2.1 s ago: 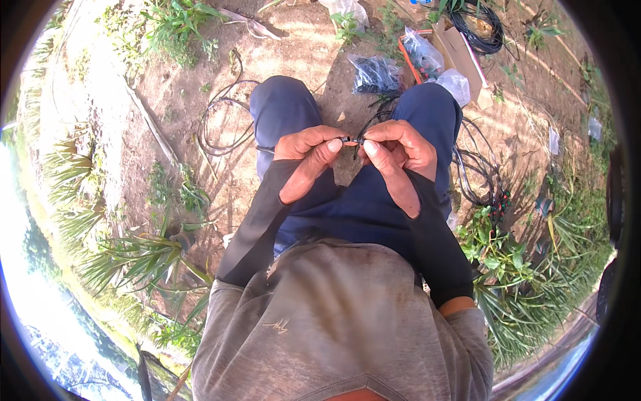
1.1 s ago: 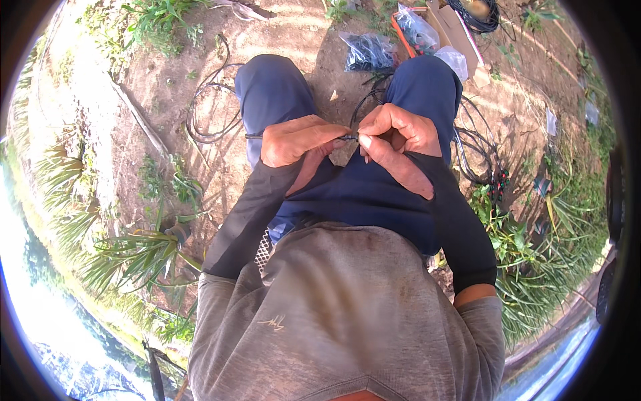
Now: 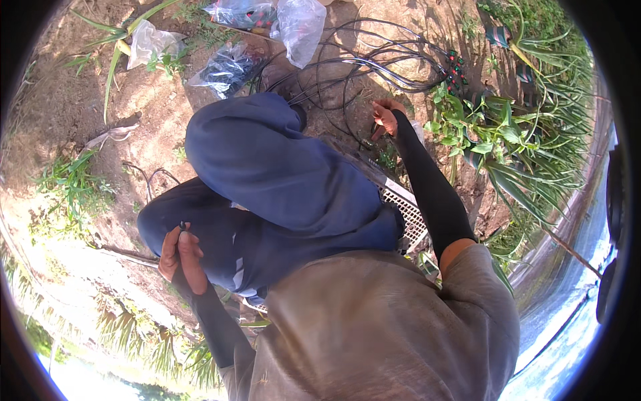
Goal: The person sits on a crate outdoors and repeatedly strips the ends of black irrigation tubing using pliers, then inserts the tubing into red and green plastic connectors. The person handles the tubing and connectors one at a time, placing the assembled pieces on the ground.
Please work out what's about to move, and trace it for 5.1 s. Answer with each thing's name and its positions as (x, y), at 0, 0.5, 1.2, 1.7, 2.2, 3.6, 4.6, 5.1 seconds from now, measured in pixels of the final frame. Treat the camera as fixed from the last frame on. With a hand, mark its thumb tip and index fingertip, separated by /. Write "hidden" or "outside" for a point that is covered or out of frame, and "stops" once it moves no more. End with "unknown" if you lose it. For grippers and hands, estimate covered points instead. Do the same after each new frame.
black irrigation tubing length: (182, 230) (170, 218) (180, 250) (192, 269) (207, 256) (201, 286) (244, 275) (255, 261)
yellow-handled pliers: hidden (380, 117) (273, 202) (252, 250) (269, 246) (300, 249) (312, 242) (318, 243)
small black barbed connector: (183, 225) (169, 212) (179, 241) (192, 265) (206, 251) (254, 233) (259, 242) (268, 240)
left hand: (184, 232)/(185, 224) (170, 221)/(177, 214) (180, 260)/(194, 245) (191, 279)/(204, 264) (211, 265)/(219, 252) (246, 248)/(236, 247) (233, 262)/(258, 279) (256, 265)/(257, 270)
right hand: (373, 106)/(371, 108) (380, 122)/(375, 130) (324, 252)/(273, 200) (286, 276)/(254, 249) (289, 274)/(263, 237) (318, 275)/(283, 249) (331, 249)/(285, 239) (338, 254)/(294, 243)

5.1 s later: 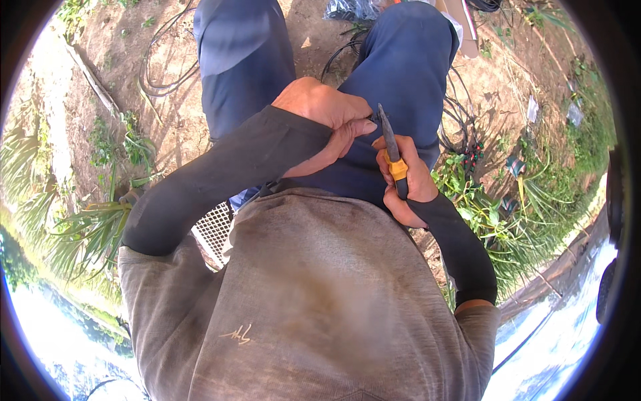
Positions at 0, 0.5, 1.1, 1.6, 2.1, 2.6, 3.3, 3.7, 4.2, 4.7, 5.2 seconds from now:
black irrigation tubing length: (369, 118) (303, 120) (228, 129) (302, 163) (222, 126) (402, 84) outside outside outside outside outside
yellow-handled pliers: (395, 160) (398, 143) (392, 149) (402, 155) (430, 131) (508, 117) hidden hidden hidden hidden hidden
small black barbed connector: (376, 116) hidden hidden (394, 107) (400, 82) hidden hidden hidden hidden hidden hidden
left hand: (363, 123)/(350, 130) (371, 94)/(374, 83) (375, 86)/(376, 107) (384, 92)/(369, 120) (397, 87)/(380, 99) (306, 91)/(312, 84) unknown
right hand: (394, 185)/(379, 143) (386, 188)/(377, 136) (380, 181)/(380, 133) (400, 177)/(400, 131) (411, 160)/(419, 108) (503, 110)/(507, 107) (409, 127)/(412, 132) (383, 13)/(379, 10) (361, 7)/(362, 6) (365, 8)/(368, 9) (415, 2)/(412, 1)

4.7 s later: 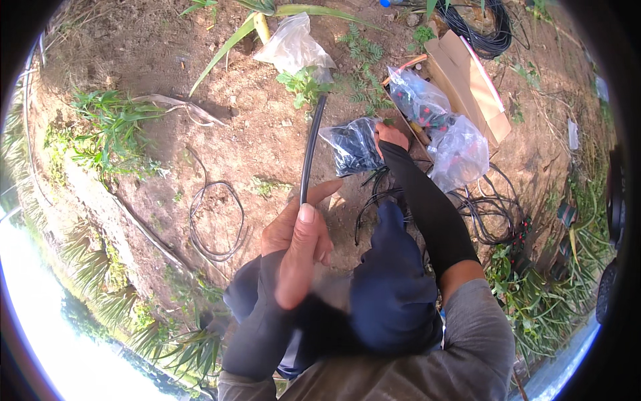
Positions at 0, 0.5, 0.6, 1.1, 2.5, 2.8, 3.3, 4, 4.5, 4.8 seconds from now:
black irrigation tubing length: (309, 155) (328, 198) (345, 227) (373, 370) (371, 371) (372, 367) (370, 372) (366, 378) stops
black T-shaped fitting: hidden (414, 148) (429, 171) (429, 363) (386, 384) (386, 375) (381, 381) (377, 381) (370, 386) (374, 382)
left hand: (309, 205)/(328, 182) (306, 239)/(329, 214) (317, 259)/(337, 234) (370, 382)/(386, 361) (366, 377)/(379, 366) (365, 374)/(377, 363) (364, 379)/(371, 367) (360, 373)/(365, 380) (362, 382)/(367, 376) (355, 373)/(365, 379)
right hand: (376, 134)/(380, 133) (424, 153)/(421, 145) (443, 179)/(436, 170) (433, 368)/(432, 357) (388, 382)/(392, 382) (388, 382)/(390, 383) (384, 388)/(387, 391) (377, 383)/(382, 379) (377, 390)/(380, 397) (375, 384)/(379, 381)

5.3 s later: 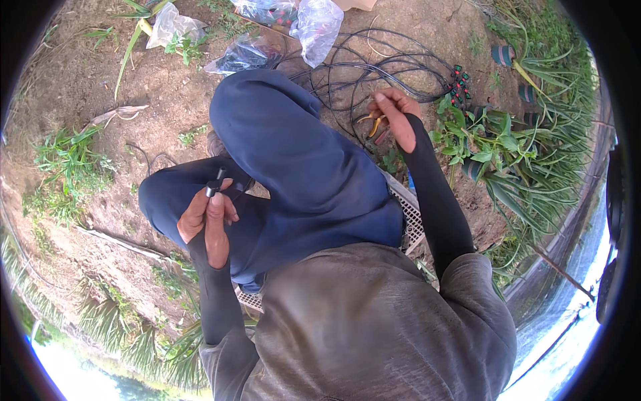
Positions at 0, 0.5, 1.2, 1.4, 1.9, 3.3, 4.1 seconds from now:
black irrigation tubing length: (211, 193) (185, 168) (222, 223) (221, 247) (214, 206) (226, 201) (239, 213)
yellow-handled pliers: (376, 124) (373, 131) (365, 100) (300, 180) (324, 254) (310, 248) (310, 248)
black T-shaped fitting: (217, 182) (182, 159) (194, 179) (186, 206) (244, 212) (291, 212) (303, 237)
left hand: (218, 192)/(226, 181) (183, 164)/(203, 158) (190, 202)/(222, 194) (186, 228)/(218, 216) (234, 229)/(259, 230) (276, 226)/(275, 218) (289, 246)/(296, 249)
right hand: (376, 107)/(370, 107) (370, 134)/(374, 138) (374, 131)/(348, 107) (330, 207)/(296, 170) (343, 257)/(344, 231) (309, 248)/(286, 207) (306, 237)/(309, 230)

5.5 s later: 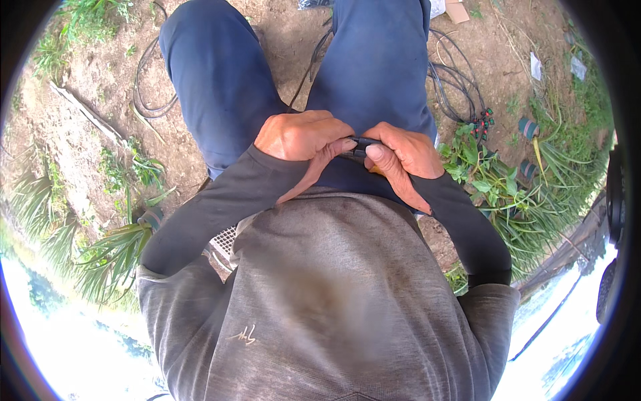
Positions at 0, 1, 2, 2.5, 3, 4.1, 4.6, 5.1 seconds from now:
black irrigation tubing length: (302, 83) (282, 107) (296, 104) (293, 92) (296, 92) outside outside outside
black T-shaped fitting: (362, 146) (351, 183) (363, 167) (366, 149) (360, 158) (384, 15) outside outside
left hand: (343, 144)/(349, 136) (322, 184)/(325, 171) (361, 163)/(344, 186) (349, 144)/(351, 152) (349, 169)/(356, 163) (366, 23)/(373, 6) outside outside
right hand: (364, 149)/(366, 147) (351, 174)/(371, 191) (372, 174)/(382, 173) (372, 155)/(384, 149) (377, 162)/(380, 150) (412, 14)/(405, 9) outside outside

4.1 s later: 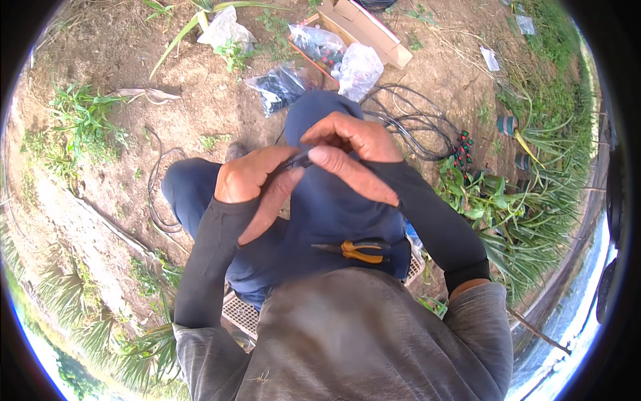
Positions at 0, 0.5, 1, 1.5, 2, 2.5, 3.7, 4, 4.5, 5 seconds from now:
black irrigation tubing length: (279, 136) (265, 86) (250, 67) (253, 65) (254, 66) (252, 67) hidden hidden hidden hidden
black T-shaped fitting: (299, 159) (250, 79) (276, 73) (284, 75) (283, 76) (284, 75) (294, 114) (309, 153) (322, 182) (321, 179)
red and green connector: hidden hidden hidden hidden hidden (333, 56) (329, 90) (334, 135) (353, 168) (348, 167)
clear bag of red and green connectors: (317, 44) (317, 44) (317, 42) (316, 46) (333, 43) (324, 45) stops
left hand: (290, 172)/(291, 154) (247, 86)/(245, 84) (269, 83)/(270, 70) (277, 83)/(280, 68) (278, 84)/(278, 72) (279, 85)/(278, 70) (286, 119)/(294, 114) (294, 162)/(300, 159) (316, 191)/(317, 182) (317, 191)/(313, 186)
right hand: (317, 150)/(315, 142) (326, 73)/(323, 71) (331, 58)/(328, 50) (323, 58)/(324, 54) (344, 52)/(341, 47) (335, 60)/(336, 56) (325, 100)/(322, 85) (329, 147)/(328, 130) (342, 184)/(342, 171) (337, 185)/(340, 174)

